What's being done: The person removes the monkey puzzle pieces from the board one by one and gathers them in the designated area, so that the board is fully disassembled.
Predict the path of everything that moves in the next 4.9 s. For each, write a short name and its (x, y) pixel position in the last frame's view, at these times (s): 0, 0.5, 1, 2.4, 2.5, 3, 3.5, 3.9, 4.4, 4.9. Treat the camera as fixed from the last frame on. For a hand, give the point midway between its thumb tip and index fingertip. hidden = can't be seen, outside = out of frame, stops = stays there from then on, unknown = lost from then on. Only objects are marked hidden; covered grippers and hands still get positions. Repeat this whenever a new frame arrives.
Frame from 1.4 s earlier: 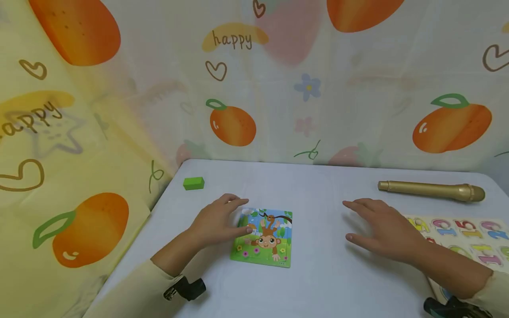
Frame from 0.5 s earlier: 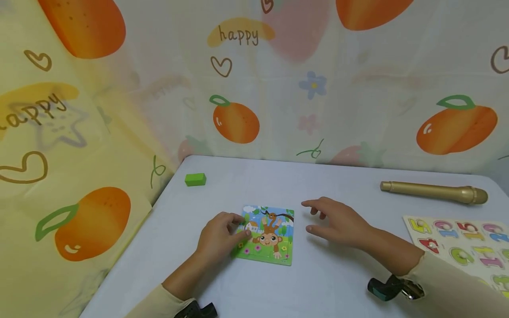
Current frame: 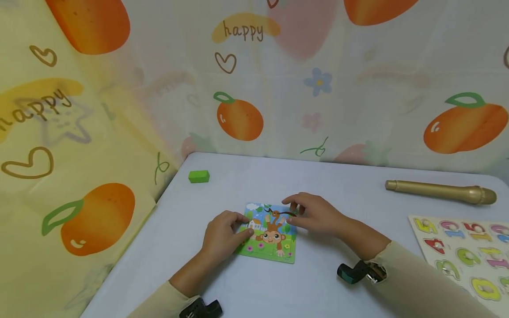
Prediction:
sky and tree corner puzzle piece: (258, 215) (258, 215) (258, 215) (257, 214) (257, 214) (257, 210) (257, 210) (258, 209) (271, 206) (299, 216)
right hand: (281, 211) (263, 208) (254, 209) (255, 209) (255, 210) (252, 209) (251, 205) (254, 204) (269, 200) (294, 208)

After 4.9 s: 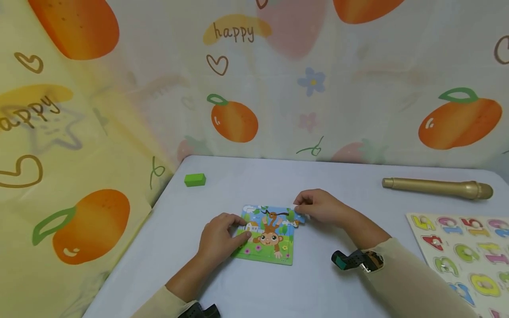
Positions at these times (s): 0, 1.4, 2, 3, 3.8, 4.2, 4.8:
left hand: (243, 229) (243, 228) (255, 232) stops
right hand: (290, 209) (296, 210) (289, 204) (255, 216) (262, 214) (263, 214) (260, 219)

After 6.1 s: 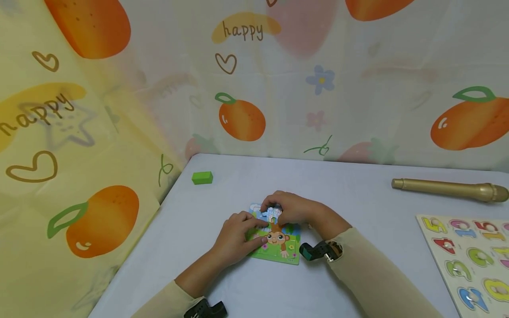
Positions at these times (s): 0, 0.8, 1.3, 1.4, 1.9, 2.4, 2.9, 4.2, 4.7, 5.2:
monkey tail puzzle piece: (272, 214) (272, 212) (279, 210) (284, 211) (306, 212) (328, 218) (331, 219) stops
left hand: (262, 231) (262, 232) (262, 231) (262, 231) (273, 232) (282, 232) stops
right hand: (267, 218) (264, 210) (275, 206) (280, 206) (300, 208) (320, 212) (321, 214) (320, 210) (293, 209) (279, 218)

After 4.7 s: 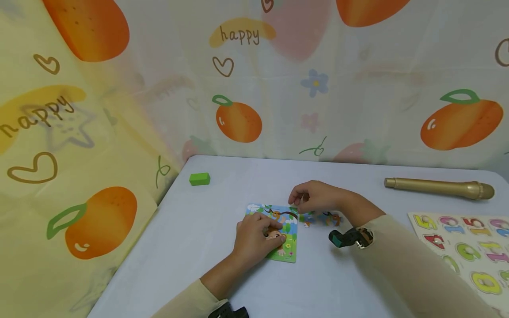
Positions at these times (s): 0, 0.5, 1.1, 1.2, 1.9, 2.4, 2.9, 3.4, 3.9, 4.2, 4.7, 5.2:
branch and cloud corner puzzle piece: (287, 219) (287, 219) (285, 217) (286, 217) (285, 216) (284, 211) (284, 211) (300, 208) (333, 212) (347, 215) (360, 220) (358, 220)
right hand: (290, 208) (276, 218) (278, 221) (278, 221) (279, 219) (275, 211) (278, 211) (293, 203) (324, 208) (339, 209) (350, 215) (347, 216)

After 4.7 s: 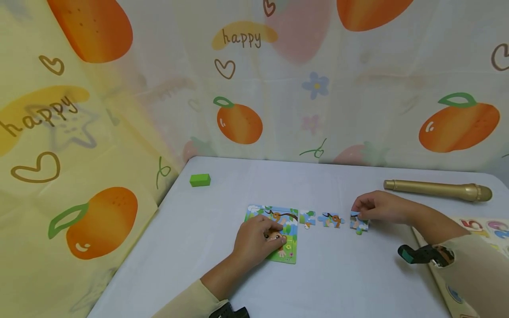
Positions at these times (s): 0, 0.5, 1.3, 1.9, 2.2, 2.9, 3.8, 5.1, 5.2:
left hand: (279, 234) (279, 233) (279, 234) (270, 236) (252, 237) (242, 237) stops
right hand: (350, 216) (347, 217) (348, 217) (344, 213) (334, 214) (295, 213) (253, 223) stops

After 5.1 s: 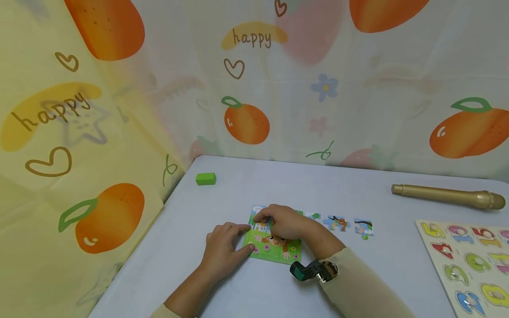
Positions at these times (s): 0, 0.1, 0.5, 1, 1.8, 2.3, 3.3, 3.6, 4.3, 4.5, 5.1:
house and fence puzzle piece: (261, 230) (261, 230) (260, 228) (259, 228) (261, 228) (265, 227) (306, 234) (312, 237) stops
right hand: (261, 226) (261, 225) (261, 224) (261, 224) (255, 225) (263, 221) (304, 228) (309, 232) (309, 235) stops

